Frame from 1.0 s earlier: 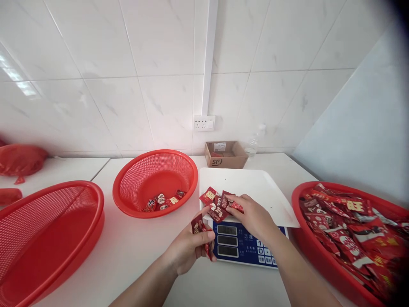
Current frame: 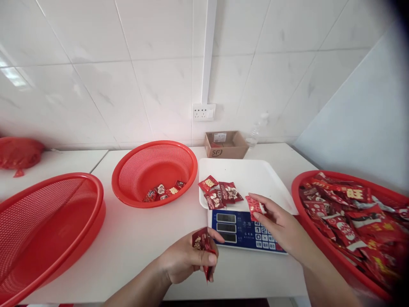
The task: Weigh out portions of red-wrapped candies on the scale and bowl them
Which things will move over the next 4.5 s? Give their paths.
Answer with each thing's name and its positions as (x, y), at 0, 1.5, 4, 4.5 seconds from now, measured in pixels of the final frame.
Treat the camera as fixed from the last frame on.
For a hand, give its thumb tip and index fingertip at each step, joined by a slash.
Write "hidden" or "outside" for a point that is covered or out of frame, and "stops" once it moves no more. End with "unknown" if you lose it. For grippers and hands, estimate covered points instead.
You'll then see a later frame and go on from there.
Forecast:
bunch of red-wrapped candies: (204, 250) (223, 275) (203, 269) (188, 272)
small red candy with yellow lettering: hidden hidden (313, 195) (218, 192)
left hand: (217, 262)/(220, 241) (232, 297)/(229, 253) (213, 271)/(212, 263) (198, 276)/(199, 262)
right hand: (253, 208)/(248, 194) (231, 275)/(230, 278) (290, 196)/(286, 189) (235, 189)/(231, 185)

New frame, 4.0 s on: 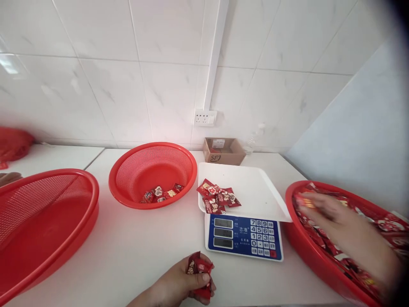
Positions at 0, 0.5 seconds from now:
bunch of red-wrapped candies: (201, 274) (185, 276)
small red candy with yellow lettering: (307, 203) (217, 196)
left hand: (211, 275)/(209, 267) (196, 281)/(196, 267)
right hand: (286, 202)/(282, 196) (236, 194)/(230, 189)

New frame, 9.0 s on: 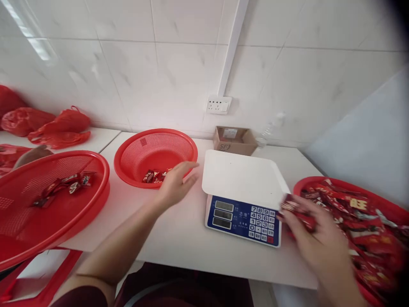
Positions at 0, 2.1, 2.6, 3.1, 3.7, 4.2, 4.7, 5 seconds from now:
right hand: (284, 211)/(287, 199) (370, 228)/(369, 208) (378, 209)/(366, 198) (239, 190)/(235, 181) (240, 188)/(234, 177) (346, 250)/(344, 233) (403, 246)/(387, 235) (400, 239)/(389, 232)

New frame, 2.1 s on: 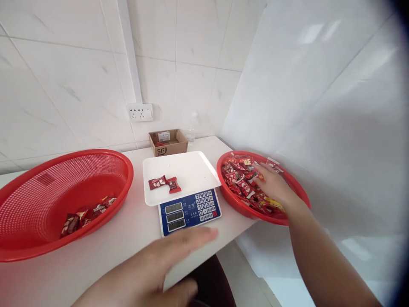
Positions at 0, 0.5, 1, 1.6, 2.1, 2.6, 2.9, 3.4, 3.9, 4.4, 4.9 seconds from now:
handful of small red candies: hidden hidden hidden hidden hidden hidden hidden hidden hidden (261, 171) (174, 224)
right hand: (253, 177)/(249, 165) (249, 166)/(244, 161) (180, 189)/(175, 183) (180, 188)/(173, 180) (250, 196)/(247, 186) (265, 180)/(260, 177) (263, 177)/(260, 175) (257, 194)/(258, 194) (253, 201)/(253, 197) (259, 172)/(258, 172) (168, 224)/(163, 218)

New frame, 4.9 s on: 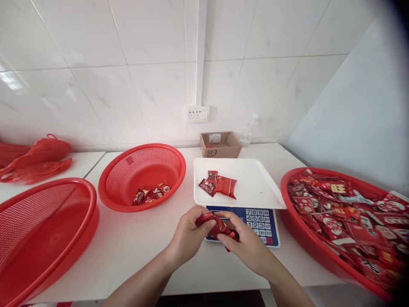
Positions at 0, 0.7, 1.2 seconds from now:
red candy packet with gold pattern: (206, 221) (211, 198) (208, 199)
handful of small red candies: (224, 231) (250, 224) (231, 202)
left hand: (217, 219)/(214, 223) (218, 217)/(221, 209) (211, 222)/(216, 215)
right hand: (218, 229)/(212, 220) (244, 213)/(239, 208) (227, 198)/(224, 195)

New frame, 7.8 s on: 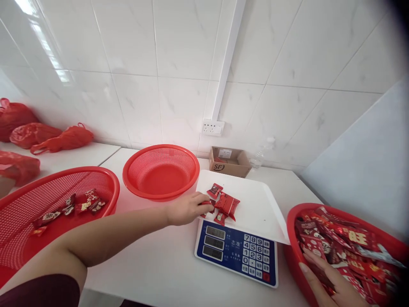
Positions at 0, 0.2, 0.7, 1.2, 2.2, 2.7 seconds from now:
large bright red candy packet: (227, 205) (227, 205) (227, 205) (232, 204) (173, 179) (170, 184)
red candy packet with gold pattern: (204, 211) (193, 203) (167, 184) (167, 184) hidden hidden
left hand: (204, 209)/(212, 210) (194, 187)/(198, 186) (218, 216)/(222, 191) (234, 216)/(236, 200) (180, 174)/(179, 167) (136, 204)/(143, 189)

